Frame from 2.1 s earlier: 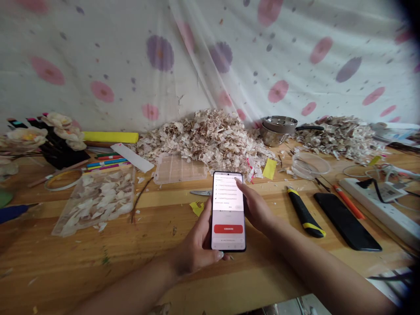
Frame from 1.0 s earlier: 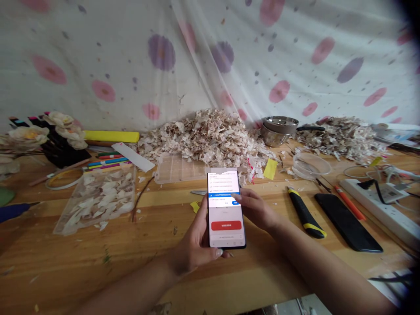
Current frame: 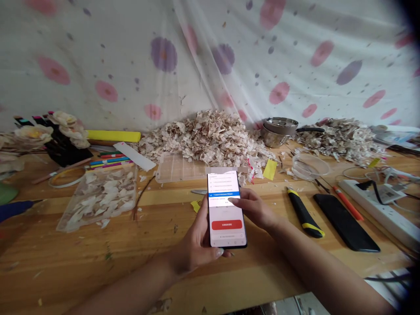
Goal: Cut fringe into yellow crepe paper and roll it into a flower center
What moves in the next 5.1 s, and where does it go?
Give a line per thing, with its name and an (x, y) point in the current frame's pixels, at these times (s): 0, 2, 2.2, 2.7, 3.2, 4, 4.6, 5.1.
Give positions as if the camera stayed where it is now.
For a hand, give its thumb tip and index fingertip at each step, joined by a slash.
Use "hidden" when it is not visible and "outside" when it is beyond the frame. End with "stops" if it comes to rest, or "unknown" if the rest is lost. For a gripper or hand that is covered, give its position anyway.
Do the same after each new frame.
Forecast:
smartphone with lit screen: (226, 208) hidden (269, 168) stops
yellow fringed crepe paper strip: (196, 206) (196, 206) (196, 206) (208, 218) (201, 220) (209, 220) (214, 228) (193, 227)
left hand: (225, 253)/(212, 194) (225, 255)/(234, 213) (209, 231)/(223, 206) (177, 193)/(181, 175) (197, 213)/(189, 223) (208, 218)/(204, 227) (206, 213)/(206, 219) (205, 207)/(206, 210)

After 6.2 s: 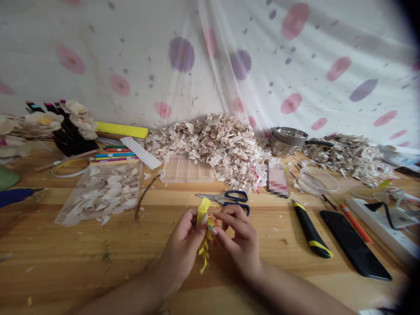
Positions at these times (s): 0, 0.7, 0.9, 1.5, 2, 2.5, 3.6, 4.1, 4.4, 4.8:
yellow fringed crepe paper strip: (205, 234) (206, 236) (206, 238) (207, 245) (206, 252) (203, 247) (208, 250) (211, 252) (218, 247) (216, 247)
left hand: (214, 217)/(211, 215) (215, 220)/(210, 217) (216, 220)/(211, 218) (221, 234)/(216, 230) (223, 235)/(217, 235) (221, 236)/(216, 232) (220, 230)/(219, 229) (219, 230)/(217, 232) (219, 228)/(220, 232) (218, 229)/(221, 235)
right hand: (213, 229)/(212, 214) (211, 227)/(208, 213) (213, 228)/(209, 215) (216, 233)/(213, 222) (215, 236)/(211, 220) (217, 240)/(214, 224) (215, 235)/(210, 222) (217, 232)/(211, 223) (221, 221)/(213, 223) (224, 223)/(218, 218)

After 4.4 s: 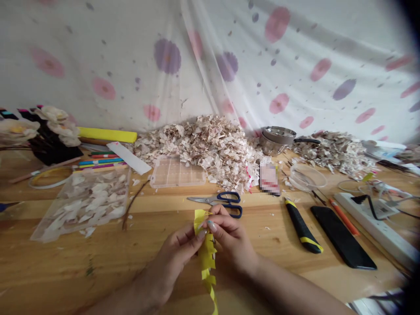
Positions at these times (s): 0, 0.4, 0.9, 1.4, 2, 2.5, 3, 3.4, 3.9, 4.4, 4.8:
yellow fringed crepe paper strip: (207, 253) (205, 253) (200, 254) (201, 253) (201, 255) (192, 258) (191, 260) (192, 260) (195, 255) (193, 255) (202, 254)
left hand: (208, 233)/(211, 236) (207, 233)/(212, 239) (207, 232)/(212, 232) (207, 229)/(210, 239) (206, 230)/(206, 241) (207, 231)/(207, 242) (209, 234)/(211, 238) (208, 234)/(207, 247) (205, 231)/(207, 237) (206, 229)/(207, 238) (206, 228)/(210, 232)
right hand: (210, 225)/(203, 228) (214, 227)/(208, 222) (210, 237)/(206, 222) (212, 225)/(206, 218) (209, 228)/(200, 218) (210, 238)/(205, 223) (209, 239)/(204, 225) (210, 234)/(204, 225) (214, 230)/(205, 223) (216, 232)/(207, 223) (217, 232)/(208, 226)

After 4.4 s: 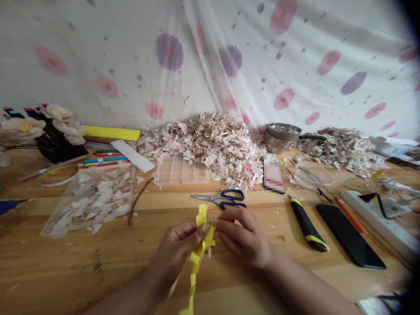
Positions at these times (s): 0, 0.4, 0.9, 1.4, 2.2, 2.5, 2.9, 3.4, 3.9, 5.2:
yellow fringed crepe paper strip: (199, 252) (208, 252) (205, 248) (206, 242) (204, 242) (197, 236) (193, 248) (193, 251) (202, 242) (203, 215)
left hand: (211, 227)/(212, 236) (211, 225)/(215, 230) (207, 225)/(214, 227) (206, 225)/(212, 223) (208, 225)/(212, 218) (207, 217)/(205, 217) (210, 226)/(210, 229) (213, 227)/(212, 228) (200, 225)/(211, 218) (210, 231)/(216, 226)
right hand: (221, 230)/(213, 221) (222, 230)/(213, 224) (215, 222)/(212, 225) (211, 222)/(213, 225) (213, 222)/(217, 227) (216, 215)/(218, 220) (224, 228)/(215, 225) (222, 227)/(216, 226) (215, 222)/(217, 225) (226, 230)/(221, 233)

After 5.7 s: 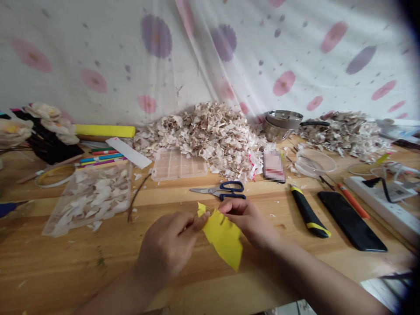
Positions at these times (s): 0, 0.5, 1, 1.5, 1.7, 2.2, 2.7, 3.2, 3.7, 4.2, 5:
yellow fringed crepe paper strip: (222, 235) (183, 256) (195, 247) (198, 241) (202, 233) (223, 229) (220, 257) (204, 208) (197, 205) (197, 205) (204, 218)
left hand: (195, 226)/(210, 219) (203, 220)/(203, 215) (206, 220)/(195, 209) (202, 218)/(192, 212) (201, 222)/(193, 218) (198, 232)/(204, 225) (208, 215)/(216, 252) (209, 218)/(208, 224) (205, 213)/(205, 214) (204, 213)/(205, 214) (210, 223)/(213, 231)
right hand: (216, 217)/(219, 218) (221, 228)/(215, 233) (222, 226)/(217, 230) (218, 219)/(218, 223) (213, 219)/(218, 220) (220, 216)/(222, 216) (224, 243)/(215, 249) (220, 228)/(211, 230) (218, 227)/(213, 221) (217, 219)/(214, 217) (211, 230)/(203, 223)

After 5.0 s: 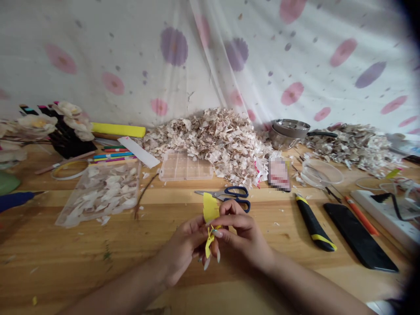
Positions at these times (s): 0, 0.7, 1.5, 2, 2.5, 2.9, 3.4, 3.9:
yellow fringed crepe paper strip: (211, 220) (219, 223) (209, 213) (208, 208) (215, 225) (209, 240) (205, 246) (201, 251)
left hand: (217, 225)/(218, 234) (216, 236)/(199, 205) unknown
right hand: (217, 233)/(209, 225) (224, 212)/(212, 218) (221, 213)/(206, 211) (216, 218)/(208, 213) (225, 206)/(217, 211) (215, 217)/(215, 208) (214, 228)/(210, 213) (215, 226)/(209, 220)

